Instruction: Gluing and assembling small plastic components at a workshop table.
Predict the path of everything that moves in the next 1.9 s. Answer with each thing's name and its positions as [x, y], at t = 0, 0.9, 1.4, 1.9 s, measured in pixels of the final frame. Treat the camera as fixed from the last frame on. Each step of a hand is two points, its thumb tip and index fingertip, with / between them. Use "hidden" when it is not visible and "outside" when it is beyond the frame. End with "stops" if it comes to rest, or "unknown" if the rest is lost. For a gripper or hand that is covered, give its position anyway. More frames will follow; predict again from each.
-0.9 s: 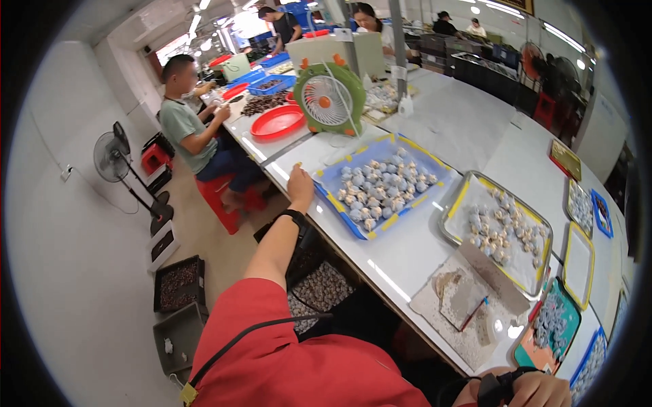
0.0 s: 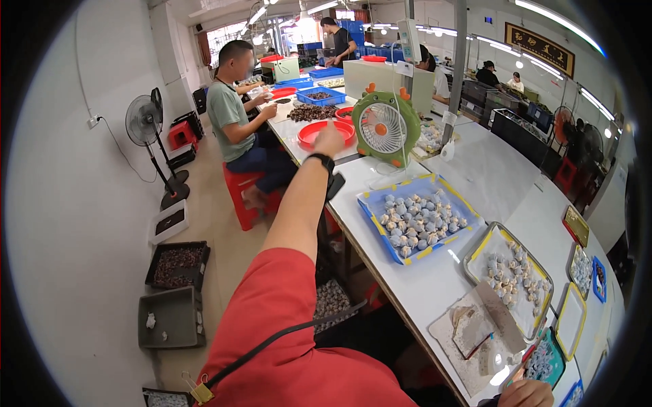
left hand: [337, 136]/[331, 123] [344, 202]/[339, 188] stops
right hand: outside [488, 396]/outside [493, 389]/outside [493, 391]/outside

